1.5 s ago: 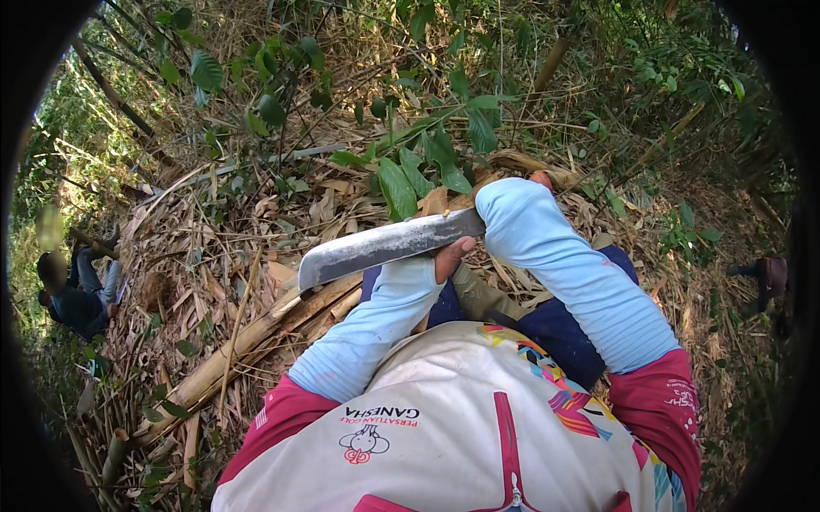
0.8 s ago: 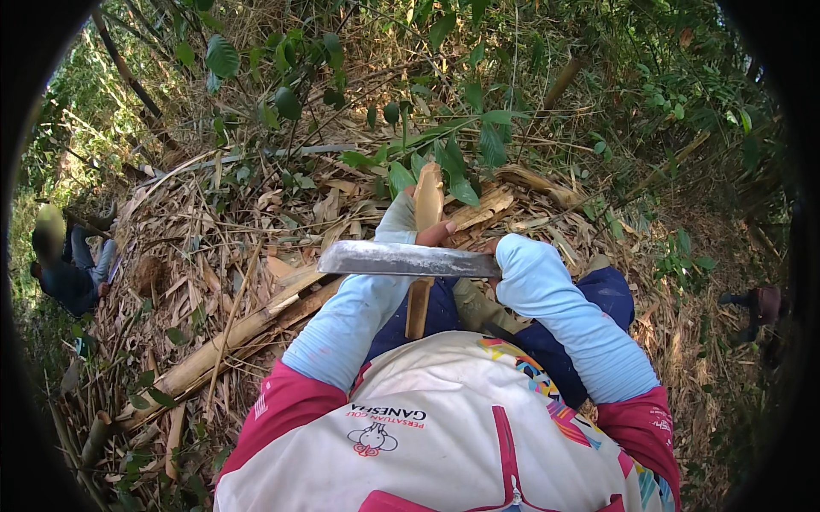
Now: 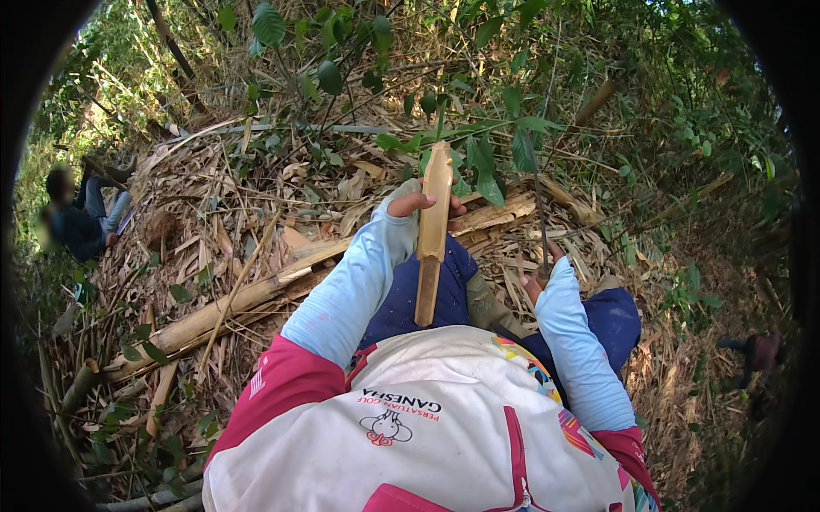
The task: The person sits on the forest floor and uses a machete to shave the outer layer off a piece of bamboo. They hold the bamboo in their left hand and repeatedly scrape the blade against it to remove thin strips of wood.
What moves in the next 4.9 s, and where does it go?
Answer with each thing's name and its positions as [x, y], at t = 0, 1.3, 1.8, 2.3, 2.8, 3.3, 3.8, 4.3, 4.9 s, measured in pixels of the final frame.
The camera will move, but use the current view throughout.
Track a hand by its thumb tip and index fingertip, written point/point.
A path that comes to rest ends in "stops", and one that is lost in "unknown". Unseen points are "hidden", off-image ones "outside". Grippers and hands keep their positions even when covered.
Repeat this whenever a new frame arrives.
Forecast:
machete: [543, 230] [452, 218] [448, 192] [450, 197] [556, 236] [574, 236] [552, 224] [481, 223] [480, 224]
carved bamboo piece: [433, 230] [460, 245] [451, 230] [456, 237] [453, 233] [436, 231] [433, 230] [463, 239] [495, 251]
left hand: [430, 201]/[450, 183] [496, 235]/[484, 229] [485, 211]/[465, 193] [489, 232]/[473, 199] [459, 224]/[471, 194] [419, 183]/[453, 181] [430, 185]/[451, 179] [491, 227]/[490, 206] [530, 256]/[517, 239]
right hand: [529, 277]/[546, 240] [523, 247]/[519, 230] [507, 233]/[510, 216] [507, 250]/[509, 232] [532, 263]/[542, 258] [541, 264]/[547, 255] [528, 273]/[543, 247] [528, 268]/[533, 246] [545, 266]/[544, 239]

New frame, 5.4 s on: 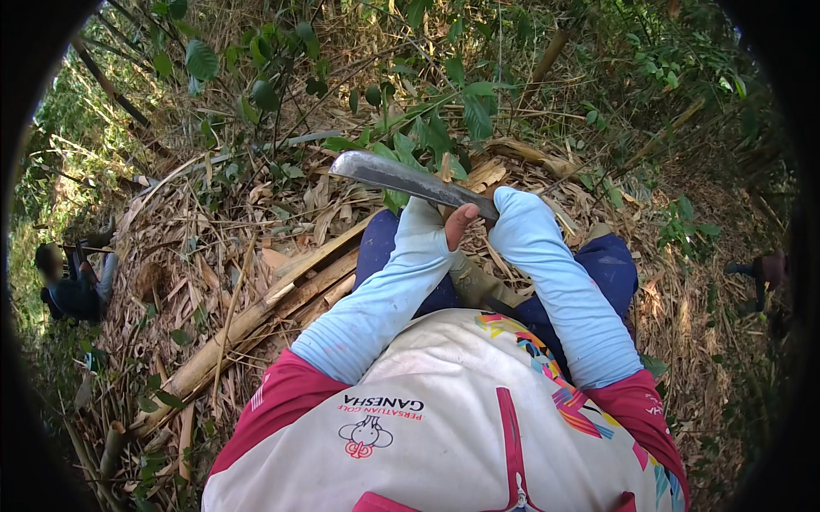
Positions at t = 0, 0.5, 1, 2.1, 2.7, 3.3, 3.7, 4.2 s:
machete: [429, 188] [421, 177] [457, 187] [633, 146] [570, 151] [413, 197] [407, 205] [424, 192]
carved bamboo piece: [446, 218] [436, 205] [464, 214] [432, 225] [424, 219] [429, 225] [440, 226] [447, 215]
left hand: [476, 207]/[451, 187] [459, 193]/[434, 176] [492, 224]/[483, 209] [454, 241]/[447, 228] [431, 204]/[439, 185] [457, 220]/[450, 214] [442, 210]/[444, 197] [467, 221]/[461, 199]
right hand: [501, 220]/[499, 208] [483, 207]/[483, 197] [510, 228]/[510, 203] [617, 182]/[618, 179] [548, 200]/[556, 177] [487, 224]/[486, 204] [488, 223]/[485, 211] [487, 202]/[486, 195]

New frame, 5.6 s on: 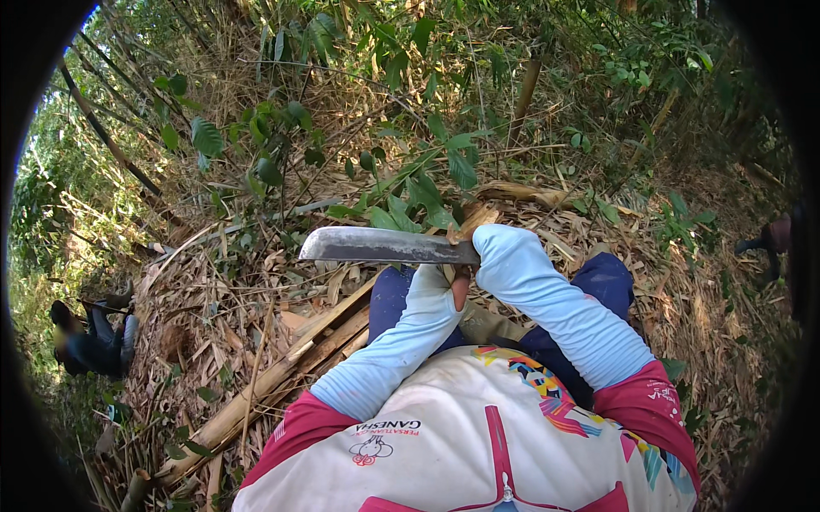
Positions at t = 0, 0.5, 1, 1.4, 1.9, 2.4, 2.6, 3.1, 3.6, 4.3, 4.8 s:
machete: [410, 247] [486, 208] [481, 203] [425, 237] [597, 161] [577, 171] [565, 181] [556, 188] [534, 189] [428, 269] [463, 242]
carved bamboo piece: [451, 271] [417, 277] [441, 276] [458, 268] [435, 276] [423, 274] [413, 276] [386, 282] [405, 278] [440, 306] [433, 286]
left hand: [465, 268]/[459, 249] [446, 271]/[437, 257] [463, 258]/[455, 250] [471, 265]/[471, 251] [454, 285]/[445, 273] [436, 249]/[429, 237] [418, 253]/[409, 232] [384, 268]/[388, 239] [418, 256]/[412, 240] [478, 278]/[477, 259] [461, 276]/[458, 243]
right hand: [486, 263]/[484, 250] [541, 229]/[542, 223] [518, 250]/[515, 227] [490, 256]/[482, 239] [595, 202]/[596, 198] [562, 230]/[572, 207] [555, 235]/[565, 212] [551, 242]/[559, 217] [538, 237]/[543, 214] [496, 253]/[483, 236] [513, 235]/[506, 218]

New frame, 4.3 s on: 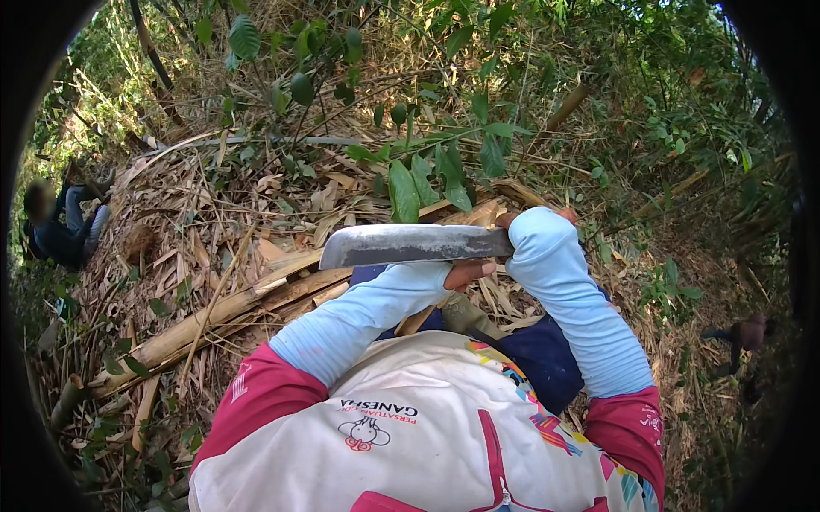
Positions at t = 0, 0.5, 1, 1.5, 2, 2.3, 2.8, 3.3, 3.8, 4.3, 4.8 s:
machete: [438, 242] [476, 226] [449, 261] [454, 251] [463, 246] [612, 200] [567, 209] [421, 221] [397, 244] [562, 176] [582, 217]
carved bamboo piece: [442, 284] [440, 261] [445, 281] [443, 278] [454, 269] [440, 253] [415, 239] [417, 250] [429, 269] [453, 296] [425, 245]
left hand: [492, 268]/[492, 249] [474, 260]/[478, 227] [483, 273]/[487, 252] [479, 279]/[485, 254] [476, 289]/[467, 281] [474, 256]/[466, 243] [424, 220]/[433, 202] [444, 248]/[440, 244] [430, 232]/[441, 226] [446, 268]/[438, 247] [444, 233]/[442, 207]
right hand: [513, 249]/[505, 228] [529, 237]/[525, 219] [516, 249]/[512, 225] [522, 254]/[519, 240] [532, 240]/[532, 233] [603, 231]/[606, 222] [554, 242]/[562, 228] [486, 254]/[485, 235] [475, 249]/[476, 241] [553, 219]/[553, 216] [565, 253]/[574, 238]

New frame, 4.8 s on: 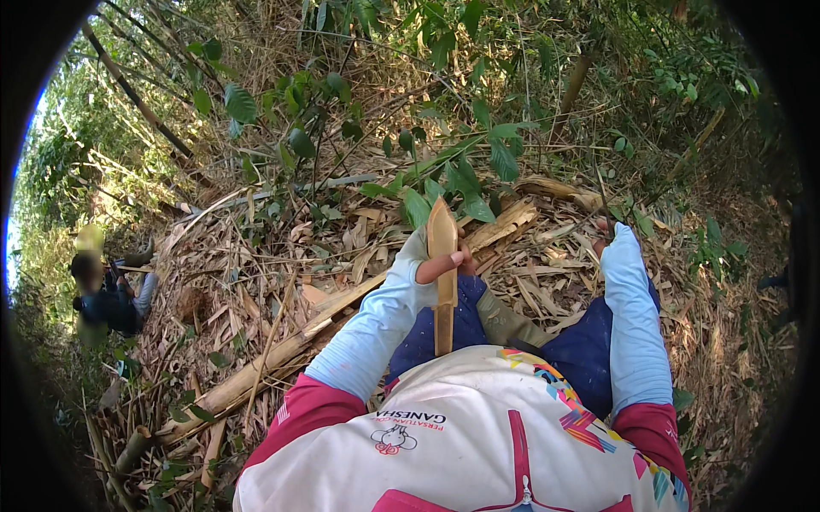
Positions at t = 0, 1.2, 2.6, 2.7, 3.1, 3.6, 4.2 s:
machete: [605, 202] [483, 224] [478, 266] [475, 278] [468, 273] [481, 270] [638, 179]
carved bamboo piece: [443, 271] [439, 288] [465, 304] [469, 312] [468, 309] [470, 303] [447, 291]
left hand: [457, 257]/[455, 230] [473, 263]/[462, 244] [492, 284]/[496, 257] [490, 274]/[499, 256] [495, 293]/[494, 250] [503, 299]/[503, 262] [479, 298]/[464, 289]
right hand: [595, 244]/[601, 226] [540, 255]/[537, 233] [551, 260]/[542, 246] [550, 265]/[546, 260] [541, 245]/[534, 235] [557, 265]/[552, 253] [659, 220]/[661, 212]

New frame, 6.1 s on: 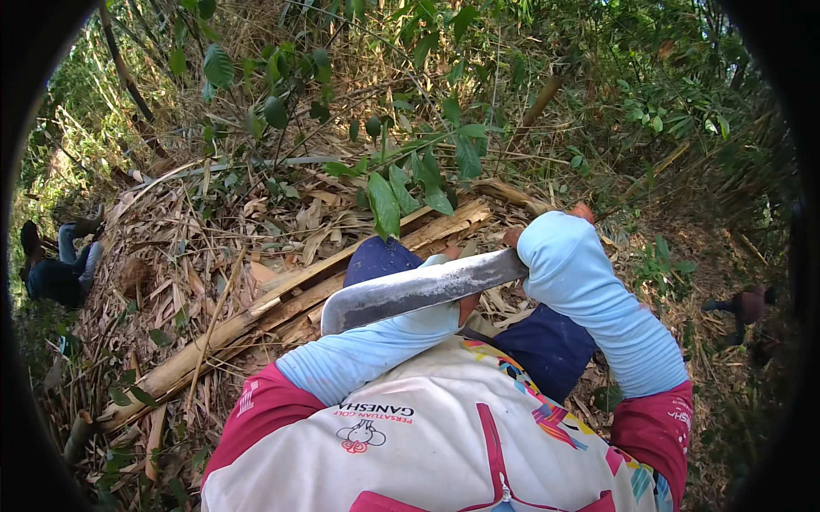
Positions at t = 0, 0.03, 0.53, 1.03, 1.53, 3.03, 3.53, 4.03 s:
machete: [448, 282] [451, 282] [485, 255] [613, 203] [526, 208] [599, 195] [553, 216] [529, 210]
carved bamboo piece: [454, 256] [456, 257] [471, 280] [421, 264] [427, 274] [403, 272] [389, 249] [376, 247]
left hand: [441, 255]/[470, 268] [442, 257]/[472, 272] [483, 280]/[484, 259] [450, 272]/[440, 242] [459, 257]/[439, 240] [428, 260]/[411, 247] [420, 234]/[380, 206] [391, 230]/[360, 206]
right hand: [533, 270]/[523, 245] [534, 271]/[525, 247] [555, 254]/[549, 233] [619, 248]/[621, 233] [551, 258]/[556, 238] [591, 232]/[595, 222] [556, 250]/[558, 234] [552, 249]/[554, 236]

